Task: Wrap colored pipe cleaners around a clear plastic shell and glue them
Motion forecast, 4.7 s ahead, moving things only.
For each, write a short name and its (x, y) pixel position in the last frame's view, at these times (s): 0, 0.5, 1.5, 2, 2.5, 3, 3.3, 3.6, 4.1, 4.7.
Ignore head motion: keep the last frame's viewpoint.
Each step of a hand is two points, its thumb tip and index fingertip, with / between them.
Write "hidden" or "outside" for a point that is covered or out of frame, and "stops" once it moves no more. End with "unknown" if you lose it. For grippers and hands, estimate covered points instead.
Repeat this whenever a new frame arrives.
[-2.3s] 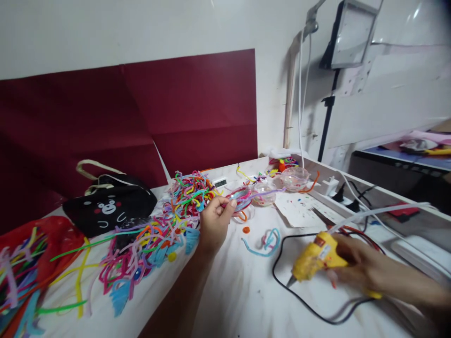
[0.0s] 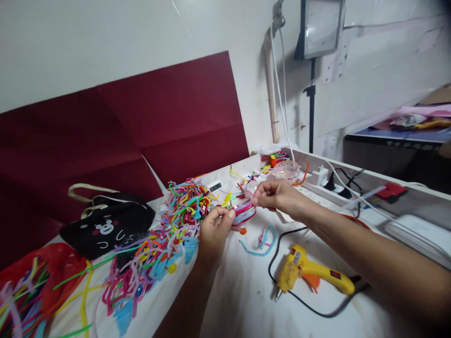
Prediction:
clear plastic shell wrapped in colored pipe cleaners: (243, 211) (247, 214) (251, 219) (254, 221) (254, 222) (249, 223) (249, 223) (250, 220) (255, 219) (260, 214)
left hand: (236, 209)/(230, 219) (239, 211)/(229, 222) (241, 213)/(233, 224) (245, 217)/(238, 227) (245, 218)/(241, 225) (235, 217)/(235, 221) (232, 218)/(232, 218) (233, 214)/(226, 221) (235, 211)/(227, 222) (246, 208)/(233, 217)
right hand: (243, 203)/(257, 202) (250, 211)/(260, 200) (258, 213)/(259, 207) (263, 212)/(265, 209) (262, 214)/(264, 211) (261, 214)/(258, 213) (259, 218)/(259, 215) (258, 214)/(262, 211) (269, 210)/(267, 208) (272, 203)/(268, 204)

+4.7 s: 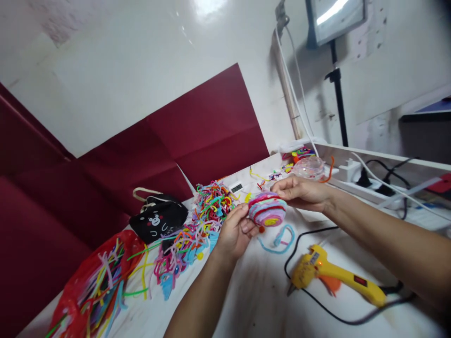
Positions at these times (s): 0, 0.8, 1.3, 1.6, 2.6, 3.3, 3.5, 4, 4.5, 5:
clear plastic shell wrapped in colored pipe cleaners: (267, 209) (264, 216) (262, 220) (263, 218) (257, 214) (252, 209) (252, 209) (250, 208) stops
left hand: (254, 203)/(244, 212) (251, 206)/(253, 213) (262, 215)/(259, 219) (262, 214)/(256, 220) (258, 209)/(248, 218) (252, 207)/(242, 216) (252, 205)/(241, 215) (249, 207)/(238, 215) (247, 208)/(236, 216) (244, 210)/(237, 216)
right hand: (275, 198)/(276, 200) (268, 209)/(276, 207) (250, 224)/(265, 220) (256, 220)/(265, 218) (257, 212)/(266, 209) (258, 203)/(265, 207) (260, 202)/(264, 206) (256, 200)/(263, 204) (258, 202)/(263, 203) (256, 204)/(263, 207)

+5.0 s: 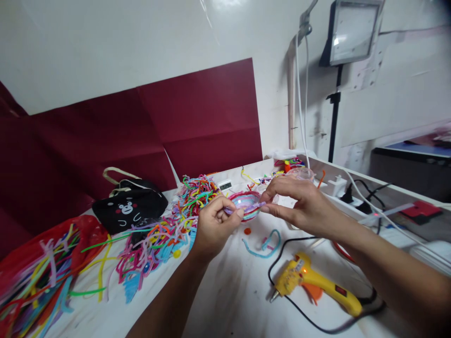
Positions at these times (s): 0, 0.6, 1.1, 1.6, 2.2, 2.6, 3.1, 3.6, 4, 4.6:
clear plastic shell wrapped in colored pipe cleaners: (247, 206) (247, 206) (255, 213) (257, 221) (251, 215) (250, 214) (250, 210) (238, 204) (238, 203) (230, 201)
red-handled scissors: (340, 249) (340, 249) (340, 249) (340, 249) (340, 249) (340, 249) (340, 249) (340, 249) (345, 234) (346, 240)
left hand: (243, 210)/(233, 215) (243, 212)/(235, 219) (253, 215)/(240, 219) (258, 218)/(252, 225) (252, 210)/(244, 220) (250, 213)/(248, 223) (249, 212)/(246, 221) (229, 200)/(232, 210) (230, 202)/(231, 210) (222, 200)/(224, 209)
right hand: (258, 205)/(264, 209) (256, 205)/(262, 207) (254, 209)/(265, 217) (251, 212)/(263, 220) (250, 215)/(258, 217) (256, 211)/(259, 218) (259, 202)/(260, 207) (377, 239)/(386, 254) (361, 246)/(362, 246) (377, 246)/(352, 237)

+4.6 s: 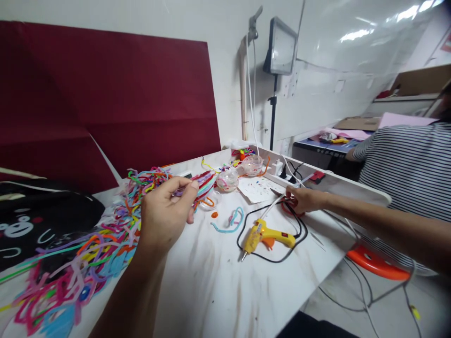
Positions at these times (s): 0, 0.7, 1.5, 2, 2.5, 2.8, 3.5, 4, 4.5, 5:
clear plastic shell wrapped in colored pipe cleaners: (202, 185) (210, 190) (219, 197) (224, 200) (228, 201) (230, 202) (233, 204) (233, 209) stops
red-handled scissors: (288, 201) (328, 166) (256, 204) (255, 203) (252, 203) (252, 203) (254, 205) (255, 208) stops
left hand: (195, 184)/(196, 194) (204, 186)/(203, 195) (218, 195)/(214, 204) (224, 197)/(220, 208) (228, 199)/(225, 210) (231, 200)/(227, 212) (232, 204)/(229, 214) stops
right hand: (300, 205)/(288, 202) (308, 181)/(313, 175) (246, 223)/(246, 219) (250, 218)/(249, 212) (250, 219)/(248, 212) (250, 219)/(247, 213) (255, 214)/(252, 215) (256, 213)/(257, 221) (249, 212)/(255, 218) (252, 214)/(255, 221)

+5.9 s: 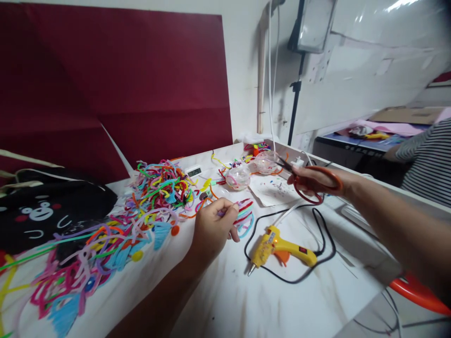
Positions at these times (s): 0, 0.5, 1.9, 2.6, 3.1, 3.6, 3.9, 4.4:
clear plastic shell wrapped in colored pipe cleaners: (242, 211) (242, 208) (237, 208) (242, 209) (236, 215) (219, 209) (220, 208) (224, 205)
yellow hot glue gun: (278, 245) (278, 245) (278, 245) (278, 245) (278, 243) (277, 197) (289, 189) (281, 203)
red-handled scissors: (302, 176) (313, 218) (325, 217) stops
left hand: (240, 207)/(237, 218) (236, 206)/(233, 217) (241, 211)/(237, 221) (240, 211)/(237, 219) (236, 206)/(226, 216) (217, 199)/(208, 211) (218, 199)/(211, 212) (224, 204)/(219, 212)
right hand: (287, 166)/(291, 187) (312, 219)/(305, 221) (245, 211)/(247, 215) (275, 224)/(276, 226) (289, 255)/(289, 250) (279, 218)/(283, 213) (274, 209)/(277, 199) (263, 223)/(267, 220)

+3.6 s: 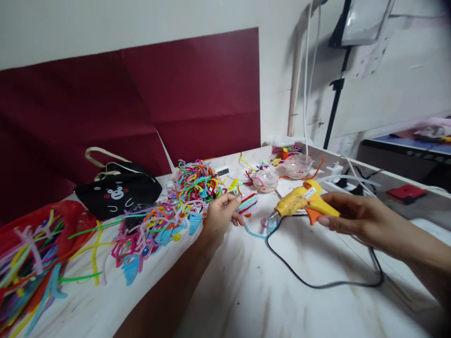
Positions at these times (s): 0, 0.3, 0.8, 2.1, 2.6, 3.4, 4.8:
yellow hot glue gun: (309, 199) (323, 192) (312, 206) (312, 214) (312, 224) stops
left hand: (247, 195)/(237, 206) (248, 196)/(240, 206) (253, 200)/(247, 208) (256, 204)/(252, 211) (255, 205)/(253, 213) (255, 205)/(252, 213) (252, 207)/(249, 216)
right hand: (310, 219)/(314, 217) (304, 210)/(307, 202) (291, 223)/(296, 222) (299, 223)/(295, 220) (306, 229)/(297, 217) (308, 229)/(299, 218) (306, 230)/(297, 221)

